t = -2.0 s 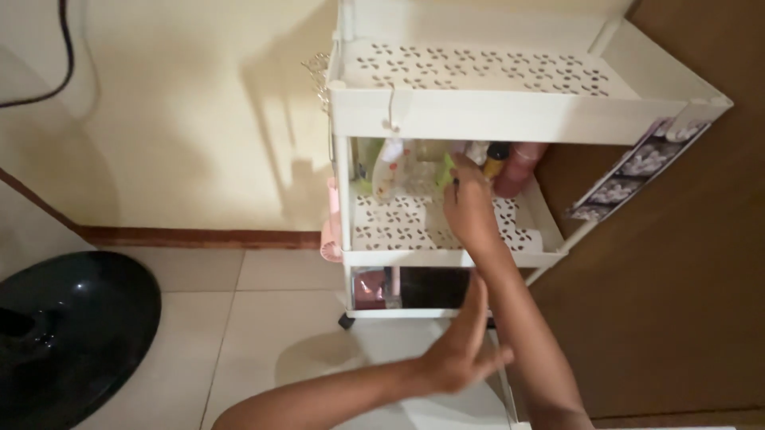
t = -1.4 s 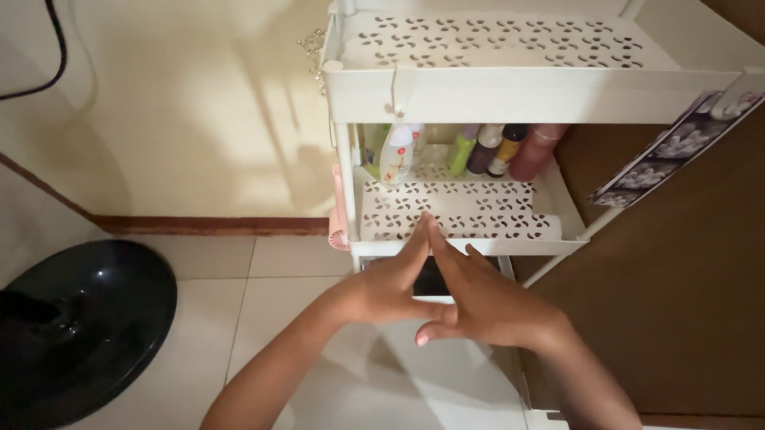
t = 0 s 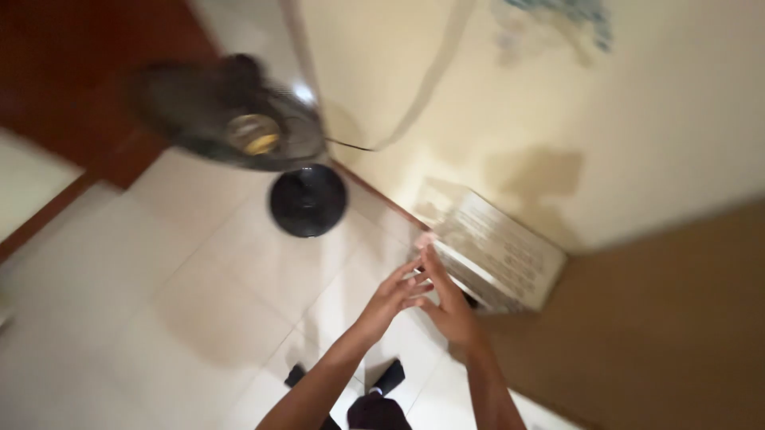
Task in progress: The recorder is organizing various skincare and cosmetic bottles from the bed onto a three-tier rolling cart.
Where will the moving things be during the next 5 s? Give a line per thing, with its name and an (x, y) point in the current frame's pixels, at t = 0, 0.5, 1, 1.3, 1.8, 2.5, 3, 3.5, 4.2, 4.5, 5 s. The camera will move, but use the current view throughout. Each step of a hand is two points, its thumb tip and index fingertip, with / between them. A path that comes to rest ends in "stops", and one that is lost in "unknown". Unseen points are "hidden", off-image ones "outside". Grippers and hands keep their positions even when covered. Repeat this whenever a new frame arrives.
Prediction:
left hand: (416, 282)/(424, 259) (168, 386)/(166, 369) outside outside outside outside outside outside outside outside outside
right hand: (414, 301)/(426, 253) outside/(111, 393) outside outside outside outside outside outside outside outside outside

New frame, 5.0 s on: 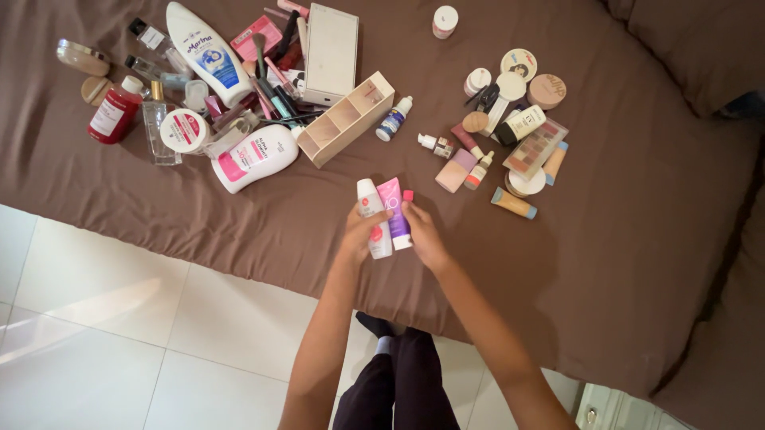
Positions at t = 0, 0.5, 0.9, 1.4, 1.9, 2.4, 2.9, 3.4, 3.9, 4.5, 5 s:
translucent white bottle with red logo: (374, 219) (364, 215) (371, 214) (369, 213) (335, 204) (347, 208) (428, 216) (439, 291) outside outside outside
pink and purple tube: (394, 213) (386, 206) (394, 205) (392, 206) (358, 191) (371, 200) (451, 230) (481, 292) outside outside outside
blue bottle with white nozzle cap: (393, 119) (393, 119) (393, 119) (393, 119) (395, 122) (411, 174) (460, 227) (505, 292) (242, 416) outside outside
small dark serum bottle with white cap: (435, 146) (427, 156) (428, 190) (422, 199) (417, 206) (417, 206) (417, 206) (417, 206) (417, 206) hidden hidden
left hand: (391, 213)/(382, 199) (380, 208)/(367, 196) (387, 206)/(375, 193) (386, 205)/(373, 195) (352, 192)/(337, 182) (364, 199)/(351, 189) (447, 216)/(437, 198) (454, 290)/(446, 251) outside outside outside
right hand: (404, 204)/(395, 198) (425, 167)/(430, 152) (415, 197)/(428, 188) (408, 211)/(426, 185) (379, 132)/(383, 121) (416, 194)/(422, 164) (458, 231)/(456, 214) (508, 299)/(500, 264) outside/(210, 375) outside outside

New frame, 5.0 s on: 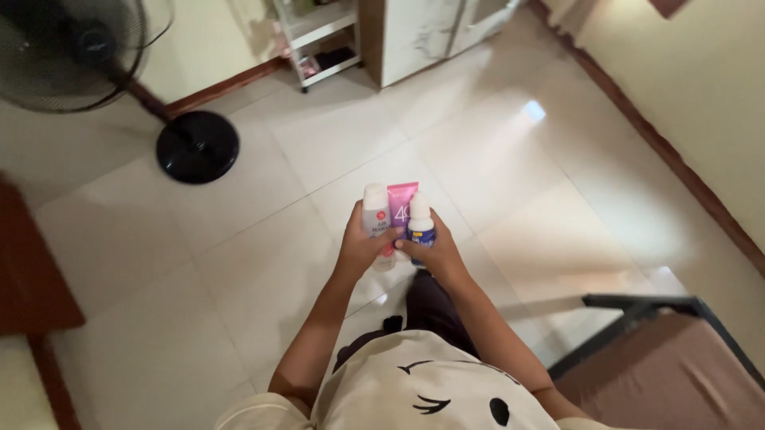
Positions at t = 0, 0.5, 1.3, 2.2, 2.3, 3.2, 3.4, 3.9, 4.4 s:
translucent white bottle with red logo: (378, 223) (368, 53) outside outside outside (320, 97) (316, 95) (313, 77) (307, 5)
pink and purple tube: (400, 213) (391, 40) outside outside outside (339, 92) (342, 104) (331, 80) (331, 80)
blue bottle with white nozzle cap: (420, 231) outside outside outside outside (326, 71) (326, 74) (324, 84) (324, 84)
left hand: (400, 229)/(384, 205) (387, 47)/(372, 28) outside outside outside (322, 98)/(320, 91) (319, 96)/(315, 87) (314, 77)/(310, 68) (310, 12)/(302, 2)
right hand: (398, 244)/(404, 213) (390, 50)/(392, 32) outside outside outside (339, 94)/(333, 94) (343, 110)/(339, 110) (326, 86)/(322, 88) (310, 14)/outside

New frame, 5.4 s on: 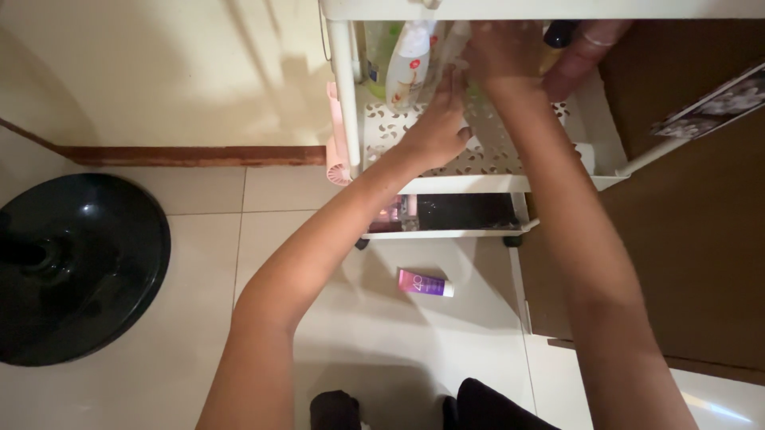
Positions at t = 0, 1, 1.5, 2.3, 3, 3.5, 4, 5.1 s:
translucent white bottle with red logo: (455, 50) hidden hidden hidden (468, 69) stops
blue bottle with white nozzle cap: outside outside (416, 358) (546, 135) (537, 82) (542, 83) (551, 86) (561, 61)
left hand: (467, 131)/(459, 67) outside/(402, 404) outside (502, 195)/(495, 123) (530, 119)/(517, 104) (542, 115)/(533, 92) (548, 122)/(535, 80) (407, 313)/(402, 283)
right hand: (469, 42)/(476, 19) (410, 404)/(418, 400) outside (547, 133)/(564, 97) (536, 78)/(553, 68) (550, 74)/(568, 62) (566, 62)/(581, 48) (434, 303)/(431, 282)

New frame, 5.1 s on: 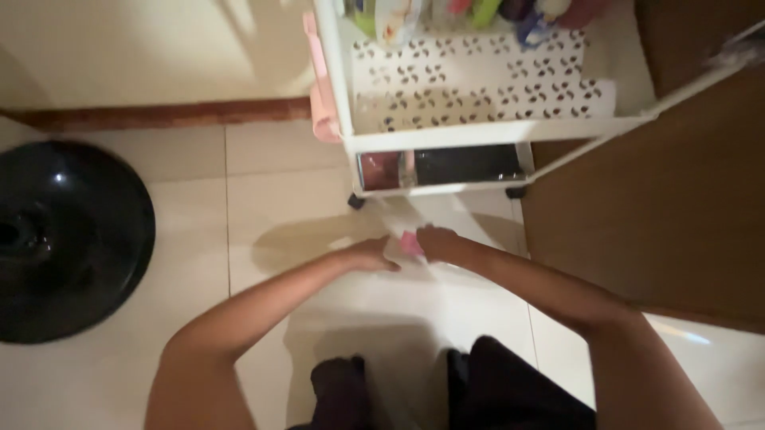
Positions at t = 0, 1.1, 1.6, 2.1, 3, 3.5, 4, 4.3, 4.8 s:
pink and purple tube: (416, 244) outside outside outside outside outside hidden hidden hidden
left hand: (399, 272)/(394, 242) outside outside unknown
right hand: (426, 260)/(423, 240) (440, 12)/outside (435, 4)/outside (446, 38)/(467, 1) (448, 236)/(461, 80) (437, 254)/(461, 92) (456, 249)/(470, 125) (470, 288)/(485, 194) unknown

